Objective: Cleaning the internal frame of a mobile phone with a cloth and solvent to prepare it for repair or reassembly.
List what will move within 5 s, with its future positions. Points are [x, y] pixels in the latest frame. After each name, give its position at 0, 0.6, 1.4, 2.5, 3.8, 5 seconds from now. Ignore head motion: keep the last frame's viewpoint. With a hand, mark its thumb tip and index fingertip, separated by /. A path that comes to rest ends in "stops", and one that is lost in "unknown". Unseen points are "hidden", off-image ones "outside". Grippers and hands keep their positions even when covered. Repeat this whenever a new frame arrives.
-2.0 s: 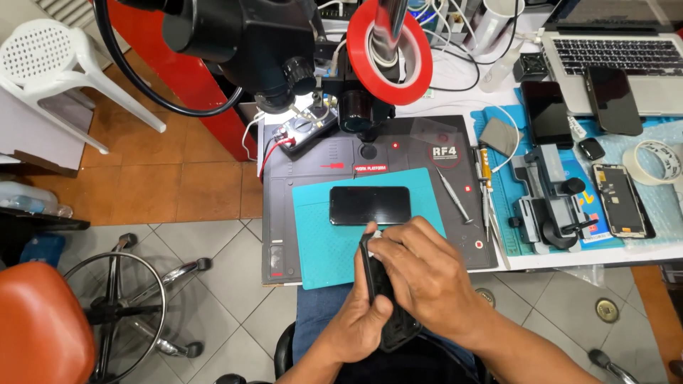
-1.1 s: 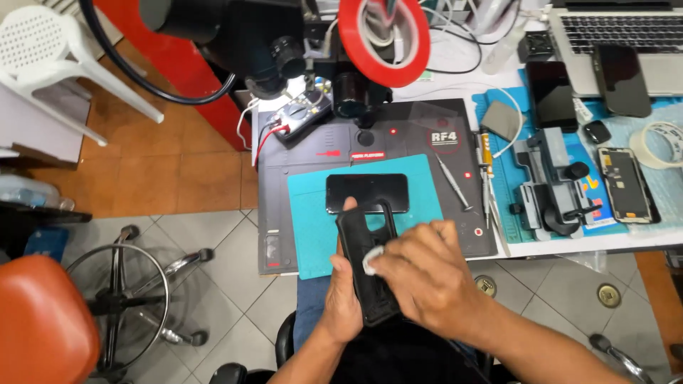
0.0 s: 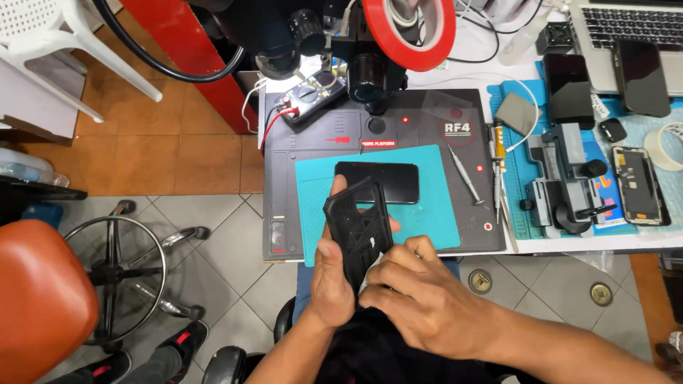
black phone case: [360, 235] [357, 229] [344, 229] [341, 229] [354, 239] [351, 268]
white cleaning cloth: [366, 286] [377, 261] [425, 261] [401, 254] [410, 258] [412, 264]
left hand: [323, 243]/[340, 182] [323, 249]/[334, 179] [298, 210]/[342, 196] [309, 235]/[327, 191] [357, 274]/[339, 196] [351, 335]/[338, 222]
right hand: [376, 291]/[366, 301] [384, 281]/[369, 287] [453, 274]/[442, 276] [404, 252]/[402, 251] [402, 254]/[407, 256] [400, 272]/[400, 262]

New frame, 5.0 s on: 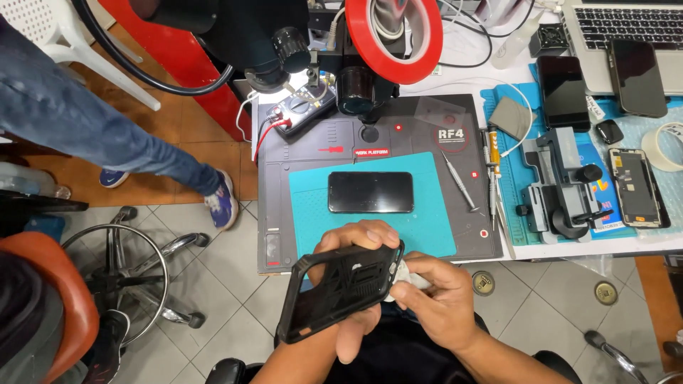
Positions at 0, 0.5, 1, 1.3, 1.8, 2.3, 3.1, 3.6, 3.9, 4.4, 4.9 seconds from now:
black phone case: [341, 289] [341, 252] [345, 244] [353, 245] [365, 256] [383, 263] [383, 237] [393, 240] [404, 238] [391, 247] [395, 278]
white cleaning cloth: [407, 278] [401, 272] [380, 280] [381, 285] [349, 232] [372, 230] [405, 241] [418, 247] [426, 242] [423, 229] [409, 247]
left hand: [343, 357]/[327, 243] [302, 303]/[330, 208] [303, 280]/[339, 200] [309, 265]/[345, 204] [351, 258]/[390, 227] [368, 259]/[408, 214] [414, 254]/[366, 202] [411, 258]/[372, 204] [424, 262]/[383, 197] [420, 273]/[379, 196] [415, 283]/[402, 201]
right hand: [395, 287]/[394, 276] [410, 275]/[405, 271] [386, 292]/[380, 287] [395, 287]/[382, 289] [352, 235]/[352, 236] [376, 233]/[372, 234] [390, 246]/[400, 253] [404, 250]/[410, 258] [418, 241]/[415, 250] [427, 235]/[424, 238] [415, 255]/[413, 247]

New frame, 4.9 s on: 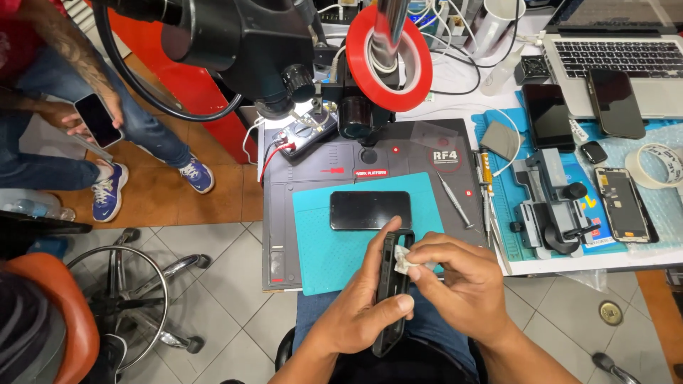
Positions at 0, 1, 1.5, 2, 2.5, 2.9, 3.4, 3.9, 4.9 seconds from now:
black phone case: [392, 291] [391, 267] [389, 267] [387, 263] [386, 263] [384, 263] [393, 274] [394, 274] [385, 274]
white cleaning cloth: [404, 261] [407, 284] [403, 278] [403, 263] [403, 254] [402, 286] [408, 260] [432, 261] [425, 278]
left hand: [410, 295]/[398, 219] [412, 288]/[388, 215] [407, 282]/[386, 218] [408, 276]/[382, 213] [403, 281]/[382, 215] [406, 289]/[381, 215] [409, 296]/[391, 222] [404, 293]/[395, 233] [394, 267]/[390, 266]
right hand: [410, 269]/[408, 261] [406, 281]/[410, 288] [405, 276]/[412, 286] [404, 259]/[413, 267] [408, 251]/[413, 261] [400, 285]/[404, 283] [411, 255]/[415, 267] [431, 254]/[433, 258] [422, 271]/[417, 272]

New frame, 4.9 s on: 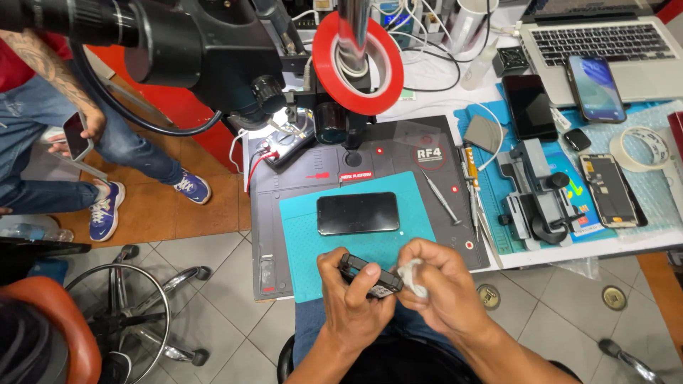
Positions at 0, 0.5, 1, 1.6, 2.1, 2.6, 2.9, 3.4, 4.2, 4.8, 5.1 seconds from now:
black phone case: [370, 276] [368, 281] [369, 287] [368, 289] [370, 290] [365, 288] [367, 289] [374, 291] [395, 319] [386, 311] [368, 310]
white cleaning cloth: [412, 277] [406, 302] [410, 297] [405, 311] [409, 301] [411, 305] [403, 309] [424, 293] [403, 299] [423, 265] [424, 287]
left hand: [381, 268]/[372, 269] [378, 276]/[371, 275] [388, 267]/[373, 282] [391, 280]/[372, 286] [379, 272]/[377, 285] [370, 287]/[366, 283] [390, 272]/[372, 287] [388, 275]/[369, 286] [393, 312]/[388, 272] [393, 317]/[391, 258] [373, 306]/[376, 286]
right hand: [409, 270]/[404, 272] [404, 294]/[396, 287] [407, 284]/[402, 295] [403, 302]/[395, 292] [408, 289]/[401, 300] [412, 295]/[398, 288] [404, 301]/[394, 297] [420, 274]/[413, 285] [394, 293]/[404, 295] [430, 260]/[432, 257] [437, 283]/[424, 270]

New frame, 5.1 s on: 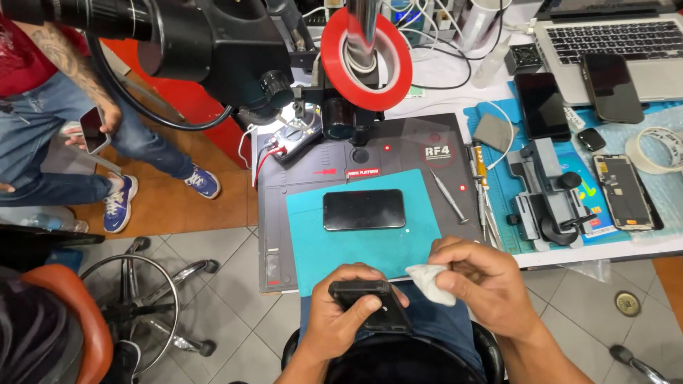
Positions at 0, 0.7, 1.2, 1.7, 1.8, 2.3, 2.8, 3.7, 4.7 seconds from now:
black phone case: [371, 303] [363, 308] [367, 309] [373, 307] [375, 307] [368, 310] [365, 316] stops
white cleaning cloth: [429, 283] [395, 318] [402, 324] [423, 314] [423, 313] [401, 318] [398, 320] [413, 330] [400, 325]
left hand: [377, 299]/[380, 280] [387, 305]/[386, 298] [390, 307]/[389, 301] [391, 312]/[393, 302] [391, 310]/[391, 302] [388, 313]/[390, 304] [386, 308]/[385, 306] [387, 318]/[388, 310] [388, 311]/[387, 307]
right hand: [441, 279]/[429, 266] [394, 310]/[407, 317] [399, 310]/[414, 317] [418, 296]/[421, 302] [422, 298]/[425, 305] [399, 321]/[410, 325] [396, 318]/[410, 324] [413, 326]/[418, 331] [392, 324]/[410, 328]

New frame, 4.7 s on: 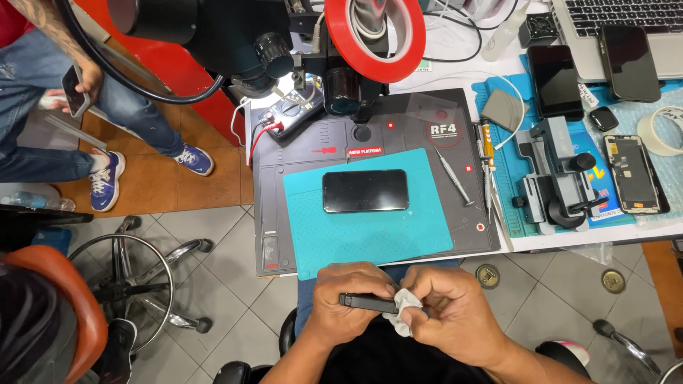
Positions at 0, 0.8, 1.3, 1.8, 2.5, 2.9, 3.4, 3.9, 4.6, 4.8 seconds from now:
black phone case: [369, 304] [373, 314] [379, 309] [391, 303] [397, 300] [403, 299] [398, 301] [403, 300] [407, 298] [410, 298]
white cleaning cloth: [404, 311] [407, 318] [424, 316] [407, 307] [404, 302] [424, 296] [422, 333] [416, 307] [424, 299] [433, 307]
left hand: [393, 298]/[392, 294] [392, 307]/[394, 301] [401, 299]/[390, 290] [391, 281]/[375, 296] [370, 288]/[375, 301] [374, 285]/[377, 304] [395, 275]/[380, 298] [378, 289]/[381, 302] [404, 280]/[387, 296] [408, 279]/[383, 300]
right hand: [397, 310]/[414, 315] [408, 308]/[413, 312] [429, 318]/[418, 313] [404, 308]/[398, 303] [409, 304]/[409, 304] [420, 282]/[421, 280] [416, 327]/[409, 320] [411, 309]/[404, 301] [425, 282]/[423, 282] [429, 305]/[426, 306]

